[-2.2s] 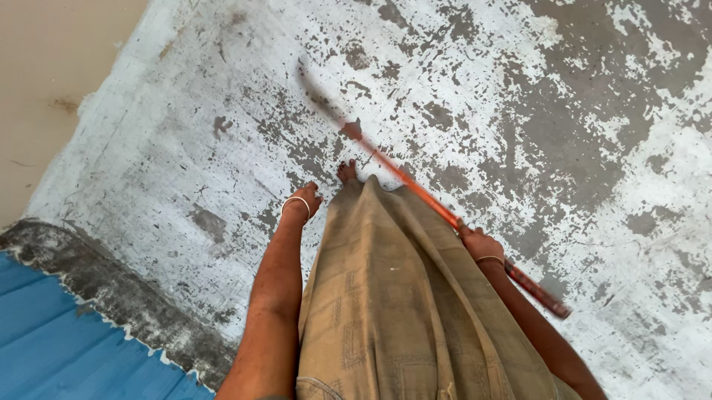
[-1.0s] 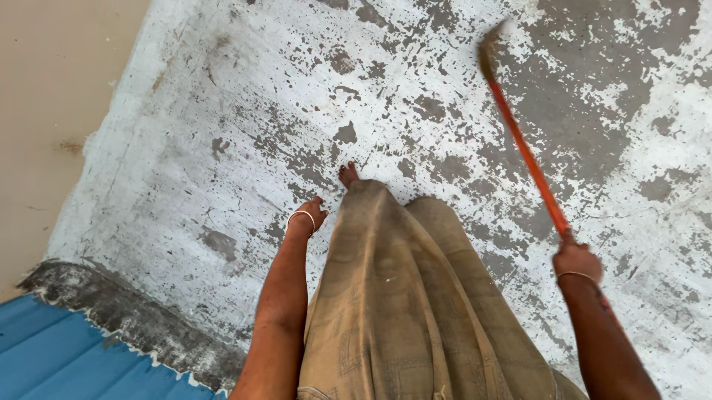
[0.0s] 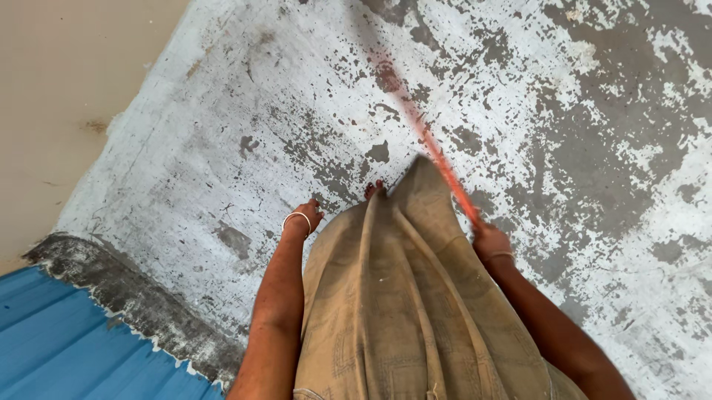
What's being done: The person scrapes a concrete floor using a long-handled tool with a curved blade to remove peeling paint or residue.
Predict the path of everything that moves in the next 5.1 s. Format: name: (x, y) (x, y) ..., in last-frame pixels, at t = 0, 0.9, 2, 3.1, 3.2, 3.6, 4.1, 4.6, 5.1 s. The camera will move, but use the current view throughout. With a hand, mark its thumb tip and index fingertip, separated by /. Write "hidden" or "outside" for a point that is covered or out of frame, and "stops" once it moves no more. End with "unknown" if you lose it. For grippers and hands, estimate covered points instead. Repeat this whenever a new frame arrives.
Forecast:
long broom with orange-red handle: (442, 164) (479, 102) (376, 84) outside outside outside outside (476, 45) (591, 96)
left hand: (324, 213)/(317, 204) (354, 143)/(348, 130) (347, 99)/(339, 86) (321, 64)/(319, 52) (320, 69)/(319, 56) (305, 55)/(304, 41) (327, 71)/(324, 57) (328, 80)/(327, 65) (370, 87)/(372, 72)
right hand: (473, 225)/(469, 206) (504, 162)/(510, 143) (419, 107)/(407, 90) (489, 18)/(487, 28) (480, 29)/(479, 37) (490, 0)/outside (475, 14)/outside (470, 97)/(478, 89) (564, 140)/(566, 149)

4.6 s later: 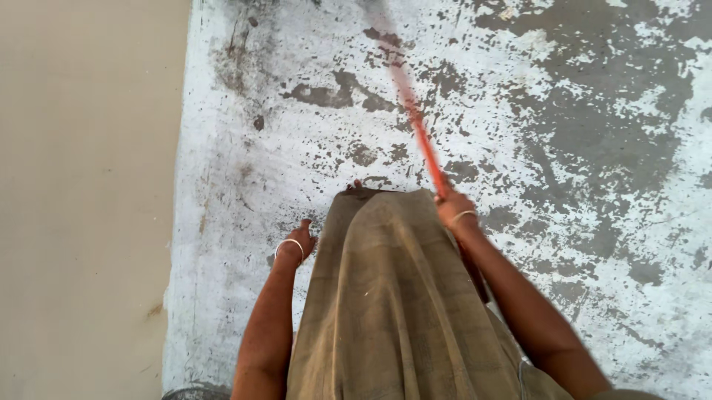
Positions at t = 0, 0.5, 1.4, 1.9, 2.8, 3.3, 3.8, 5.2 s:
long broom with orange-red handle: (425, 147) (555, 140) (575, 160) (443, 213) (466, 233) (614, 183) (583, 244) (616, 260)
left hand: (315, 238)/(307, 221) (352, 229)/(347, 212) (396, 235)/(390, 219) (408, 214)/(399, 205) (405, 217)/(400, 207) (394, 223)/(387, 214) (426, 181)/(419, 169) (506, 230)/(496, 218)
right hand: (441, 197)/(445, 183) (548, 192)/(554, 194) (581, 210)/(582, 203) (490, 242)/(485, 231) (516, 263)/(505, 248) (632, 238)/(624, 244) (628, 292)/(615, 275) (670, 310)/(662, 287)

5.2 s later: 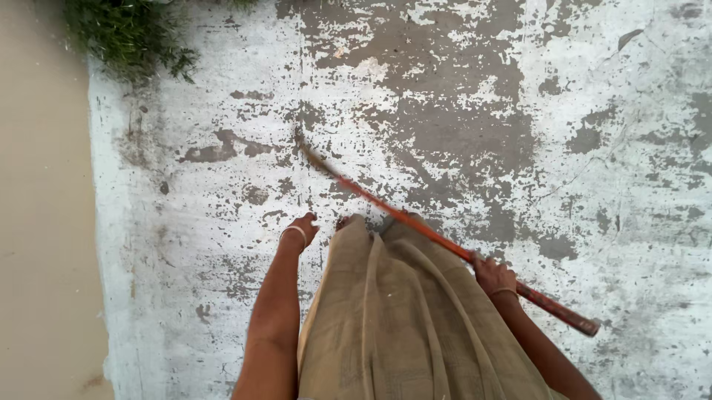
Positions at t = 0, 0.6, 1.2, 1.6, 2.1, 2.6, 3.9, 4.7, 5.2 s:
long broom with orange-red handle: (429, 233) (509, 200) (570, 227) (547, 300) (547, 253) (571, 201) (467, 139) (378, 81) (451, 50)
left hand: (318, 227)/(314, 218) (332, 218)/(327, 205) (348, 205)/(344, 192) (343, 213)/(337, 201) (353, 197)/(351, 187) (334, 205)/(329, 194) (333, 116)/(332, 114) (306, 122)/(305, 119) (299, 130)/(298, 126)
right hand: (482, 270)/(475, 249) (554, 256)/(554, 237) (623, 281)/(619, 262) (610, 362)/(595, 326) (587, 307)/(585, 284) (604, 251)/(605, 235) (493, 181)/(495, 173) (409, 96)/(410, 99) (466, 107)/(473, 89)

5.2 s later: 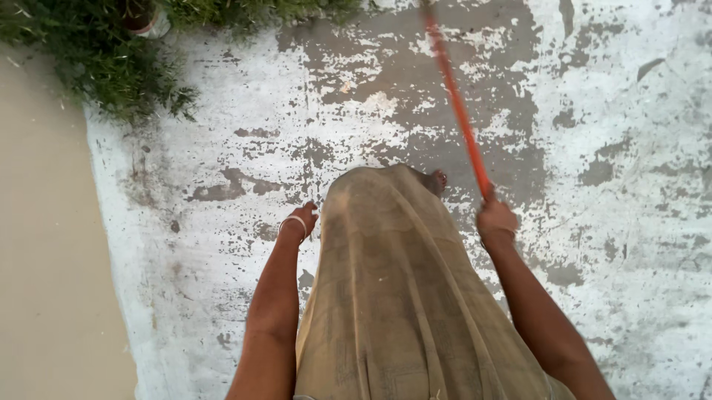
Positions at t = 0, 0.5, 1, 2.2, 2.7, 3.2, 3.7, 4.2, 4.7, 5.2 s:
long broom with orange-red handle: (469, 142) (522, 162) (505, 191) (588, 235) (662, 253) (583, 317) (681, 309) (707, 345) outside outside
left hand: (316, 214)/(314, 207) (343, 201)/(342, 192) (356, 188)/(353, 178) (434, 240)/(424, 228) (462, 237)/(456, 219) (452, 284)/(442, 269) (474, 321)/(464, 306) (527, 323)/(515, 308) (555, 330)/(541, 317) (588, 333)/(574, 319)
right hand: (486, 203)/(492, 183) (527, 216)/(530, 218) (539, 239)/(537, 252) (631, 298)/(626, 274) (706, 307)/(704, 290) (649, 353)/(633, 331) outside outside outside outside

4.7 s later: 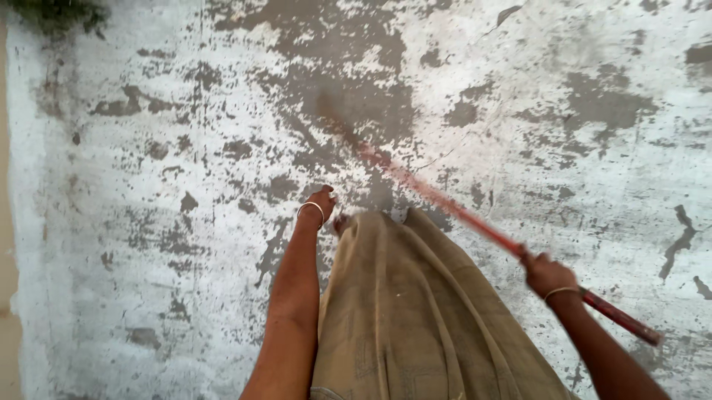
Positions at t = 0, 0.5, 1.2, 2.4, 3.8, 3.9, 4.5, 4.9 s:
long broom with orange-red handle: (478, 224) (566, 201) (606, 246) (483, 170) (328, 150) (339, 134) (377, 74) (385, 42)
left hand: (334, 198)/(329, 189) (353, 193)/(348, 184) (349, 196)/(345, 187) (327, 216)/(323, 208) (275, 151)/(273, 147) (274, 151)/(272, 148) (277, 112)/(271, 107) (292, 57)/(285, 50)
right hand: (529, 263)/(522, 244) (599, 244)/(603, 231) (659, 281)/(662, 263) (516, 200)/(516, 194) (368, 151)/(359, 142) (375, 135)/(367, 128) (421, 103)/(412, 87) (418, 54)/(411, 45)

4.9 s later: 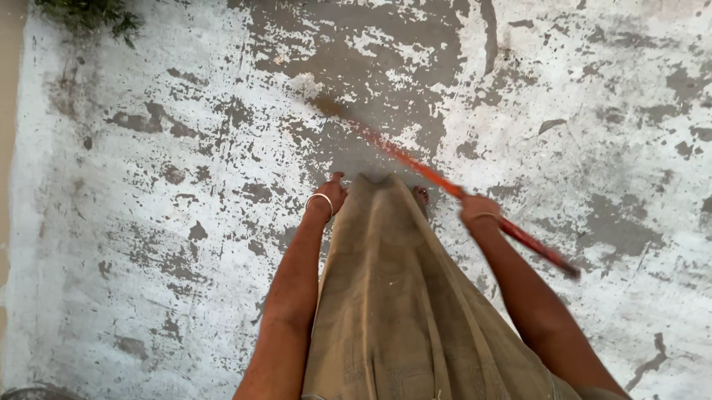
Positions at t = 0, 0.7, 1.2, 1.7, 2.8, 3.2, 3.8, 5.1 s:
long broom with orange-red handle: (437, 180) (380, 181) (437, 90) (410, 78) outside (456, 27) (472, 109) (516, 184)
left hand: (347, 190)/(340, 174) (333, 175)/(329, 170) (295, 148)/(293, 145) (291, 111)/(289, 106) (310, 79)/(308, 79) (294, 90)/(292, 87) (315, 86)/(313, 81) (391, 141)/(384, 134)
right hand: (468, 207)/(461, 190) (415, 190)/(404, 181) (463, 136)/(468, 118) (448, 89)/(455, 92) outside (472, 76)/(478, 67) (487, 152)/(491, 136) (551, 233)/(543, 209)

